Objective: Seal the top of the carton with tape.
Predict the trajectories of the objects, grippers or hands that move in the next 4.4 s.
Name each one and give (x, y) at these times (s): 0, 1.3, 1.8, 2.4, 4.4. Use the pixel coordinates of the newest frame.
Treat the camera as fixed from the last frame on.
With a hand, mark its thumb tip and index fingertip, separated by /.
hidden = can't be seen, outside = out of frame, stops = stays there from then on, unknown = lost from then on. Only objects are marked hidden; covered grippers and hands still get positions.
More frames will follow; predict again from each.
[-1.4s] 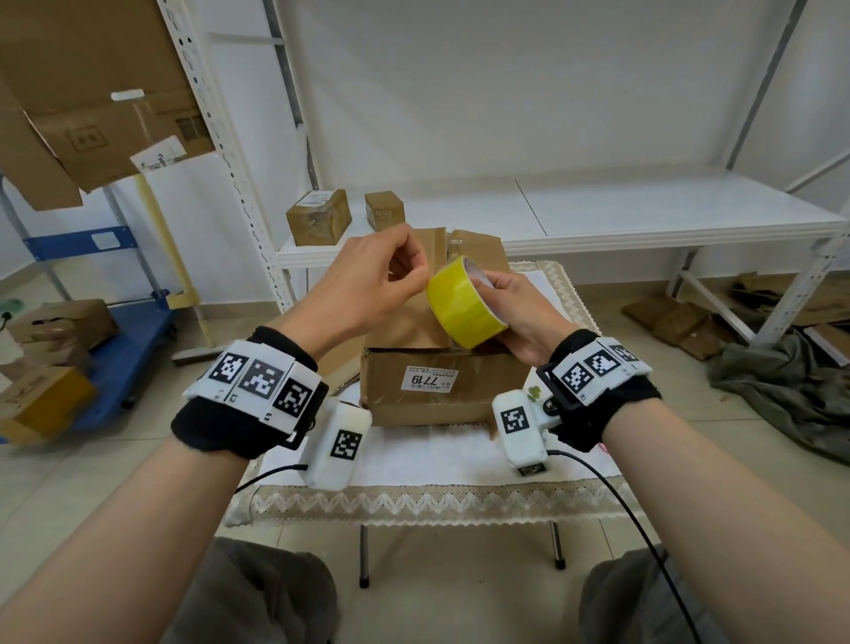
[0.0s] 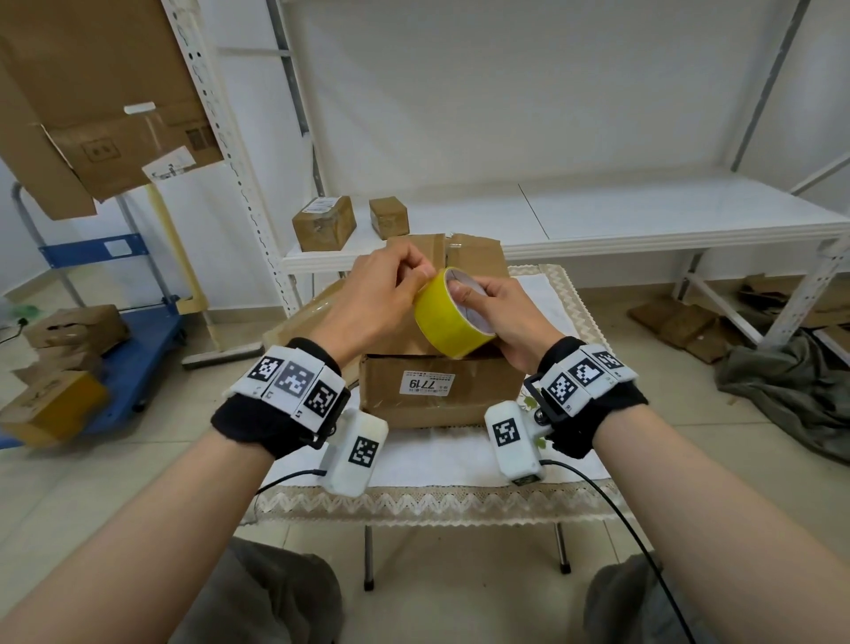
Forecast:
yellow tape roll: (454, 313) (455, 294) (447, 260) (450, 232) (445, 231)
left hand: (430, 262)/(433, 274) (428, 246)/(415, 258) (412, 216)/(403, 220) (445, 197)/(436, 193) (428, 232)/(432, 236)
right hand: (447, 283)/(436, 286) (456, 286)/(447, 290) (481, 235)/(449, 250) (450, 263)/(432, 265) (436, 210)/(434, 232)

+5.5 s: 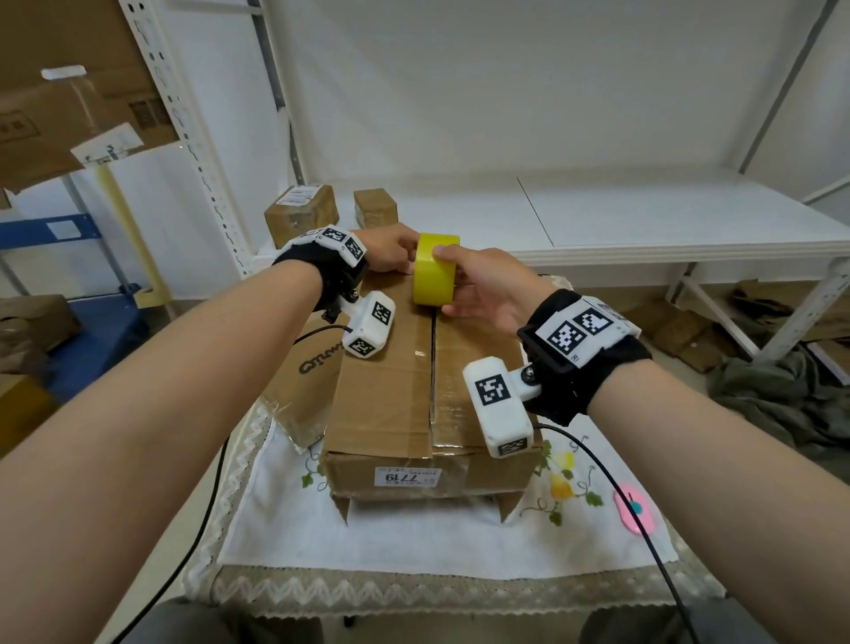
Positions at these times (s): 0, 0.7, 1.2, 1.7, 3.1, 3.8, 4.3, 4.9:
yellow tape roll: (436, 270) (426, 290) (429, 292) (424, 320) (431, 311) (440, 323) (431, 371) (432, 365)
left hand: (406, 273)/(417, 271) (391, 284)/(414, 286) (397, 351)/(436, 289) (402, 359)/(438, 271) (413, 473)/(400, 308) (442, 461)/(414, 306) (427, 474)/(414, 338) (433, 385)/(371, 311)
right hand: (435, 248)/(438, 262) (407, 303)/(402, 299) (412, 289)/(404, 287) (402, 292)/(411, 293) (409, 274)/(412, 295) (427, 327)/(419, 320) (413, 347)/(419, 350) (437, 342)/(444, 360)

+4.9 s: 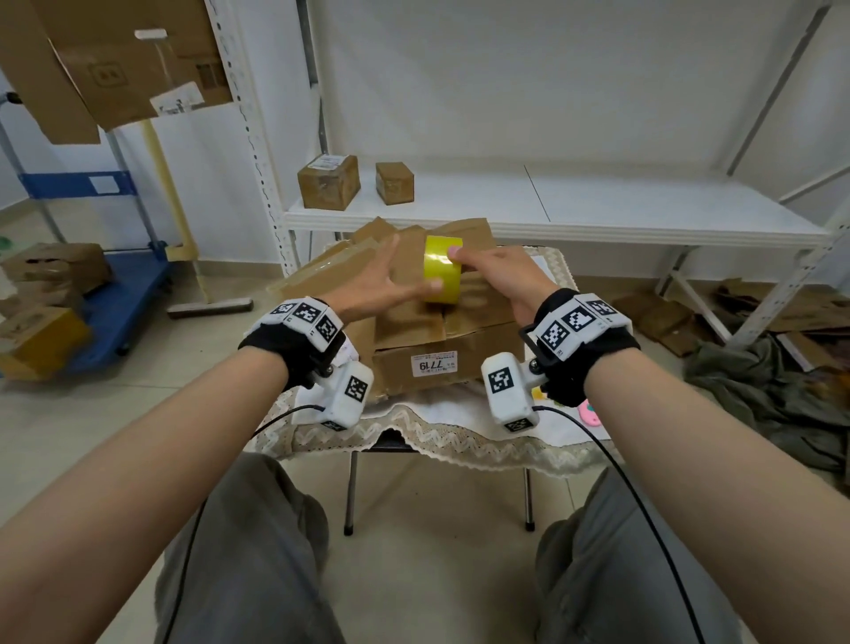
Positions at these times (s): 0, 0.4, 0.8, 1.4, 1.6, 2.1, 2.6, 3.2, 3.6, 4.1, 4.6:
yellow tape roll: (442, 270) (451, 267) (450, 260) (455, 215) (465, 237) (467, 239) (471, 243) (484, 251) (439, 173) stops
brown cardboard carton: (438, 308) (437, 311) (438, 303) (438, 272) (448, 284) (449, 283) (454, 285) (458, 288) (460, 277) (441, 247) (438, 241)
left hand: (442, 278)/(396, 234) (393, 272)/(384, 315) (398, 259)/(392, 293) (413, 231)/(414, 252) (416, 243)/(409, 256) (390, 256)/(401, 304) (385, 268)/(378, 316) (458, 288)/(455, 321) (439, 286)/(413, 323) (386, 236)/(382, 261) (388, 231)/(385, 259)
right hand: (448, 248)/(451, 267) (453, 246)/(456, 269) (461, 237)/(457, 266) (462, 187)/(459, 225) (463, 213)/(459, 258) (468, 221)/(468, 257) (476, 217)/(476, 255) (477, 215)/(488, 248) (500, 204)/(509, 235) (539, 176)/(533, 211) (506, 293)/(516, 328)

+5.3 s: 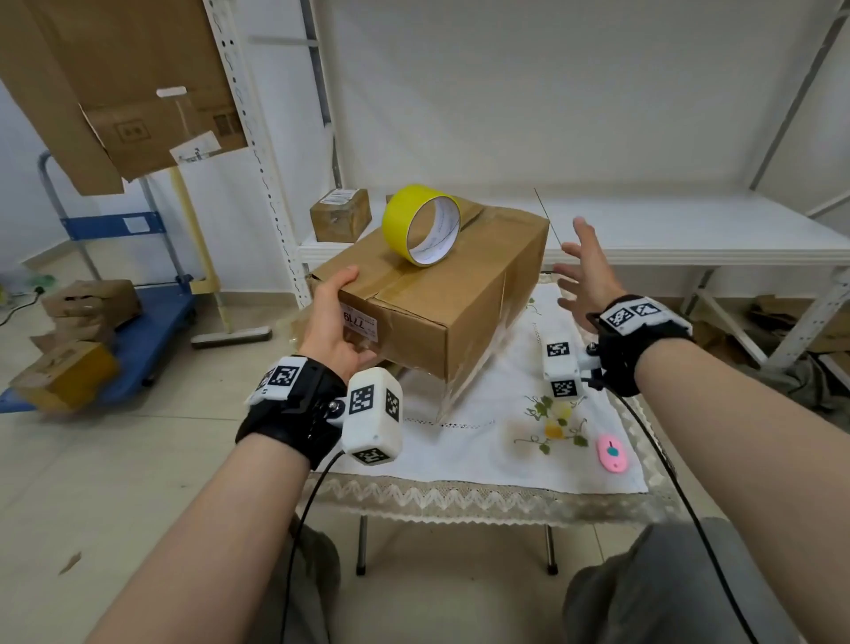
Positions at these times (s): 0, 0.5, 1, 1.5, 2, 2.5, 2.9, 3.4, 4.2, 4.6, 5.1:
yellow tape roll: (421, 224) (421, 224) (421, 224) (421, 224) (421, 224) (421, 224) (421, 224) (442, 375) (442, 407) (470, 376) (468, 412)
brown cardboard carton: (434, 289) (431, 300) (438, 295) (440, 288) (448, 326) (461, 386) (461, 388) (461, 388) (461, 388) (470, 374) (477, 376)
left hand: (372, 270)/(372, 295) (332, 260)/(352, 273) (344, 264)/(354, 293) (356, 269)/(372, 295) (392, 318)/(392, 343) (418, 390)/(409, 411) (438, 403)/(423, 312) (458, 420)/(470, 346) (449, 439)/(468, 362) (478, 418)/(482, 337) (470, 420)/(476, 340)
right hand: (572, 219)/(558, 245) (531, 227)/(503, 253) (525, 243)/(513, 253) (537, 230)/(531, 254) (499, 293)/(493, 307) (504, 353)/(501, 364) (504, 305)/(501, 326) (456, 362)/(448, 356) (445, 350)/(438, 358) (482, 323)/(461, 332) (470, 354)/(457, 363)

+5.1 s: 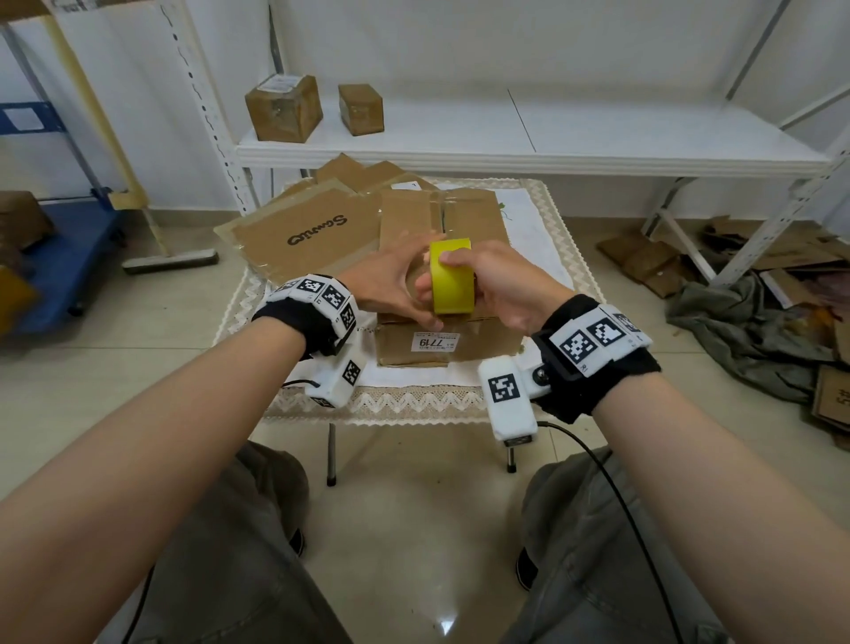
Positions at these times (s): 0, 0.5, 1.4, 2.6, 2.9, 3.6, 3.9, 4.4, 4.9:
yellow tape roll: (452, 276) (465, 332) (466, 375) (465, 380) (464, 383) (465, 389) (465, 389) (465, 391) (470, 402)
small pink cutter: hidden hidden hidden (506, 292) (468, 320) (463, 329) (522, 319) (546, 341) hidden
left hand: (441, 326)/(447, 243) (436, 332)/(453, 259) (460, 349)/(456, 280) (465, 371)/(457, 269) (464, 371)/(455, 268) (467, 377)/(456, 271) stops
right hand: (442, 252)/(427, 264) (452, 293)/(434, 314) (510, 355)/(483, 352) (511, 293)/(499, 292) (467, 317)/(460, 306) (458, 327)/(453, 320) (515, 318)/(521, 322) (553, 337)/(551, 326) (464, 352)/(490, 340)

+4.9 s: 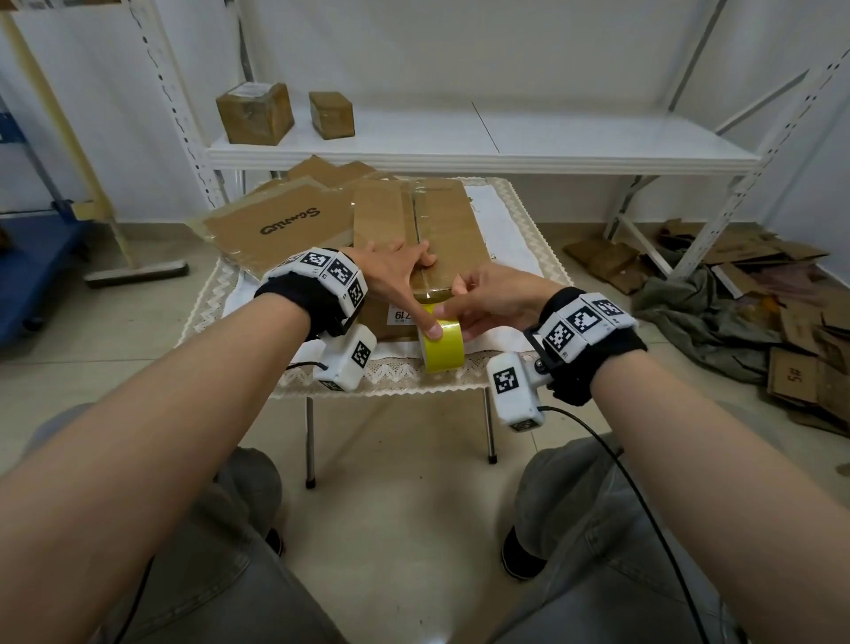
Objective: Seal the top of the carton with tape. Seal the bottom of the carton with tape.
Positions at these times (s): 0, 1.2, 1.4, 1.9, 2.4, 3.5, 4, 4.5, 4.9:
yellow tape roll: (441, 337) (499, 267) (509, 255) (509, 255) (509, 255) (509, 255) (509, 255) (507, 255) (522, 243)
brown cardboard carton: (420, 254) (420, 254) (420, 254) (413, 249) (404, 257) (407, 189) (421, 199) stops
left hand: (441, 334)/(429, 250) (447, 303)/(433, 235) (446, 308)/(428, 240) (433, 312)/(417, 230) (394, 252)/(342, 212) (369, 267)/(353, 222) (377, 276)/(346, 224) (385, 268)/(341, 213) (376, 255)/(316, 204)
right hand: (437, 315)/(461, 299) (435, 237)/(459, 206) (423, 274)/(458, 219) (457, 243)/(462, 269) (461, 263)/(461, 281) (451, 246)/(465, 211) (507, 297)/(498, 290) (525, 296)/(515, 250) (533, 262)/(532, 260)

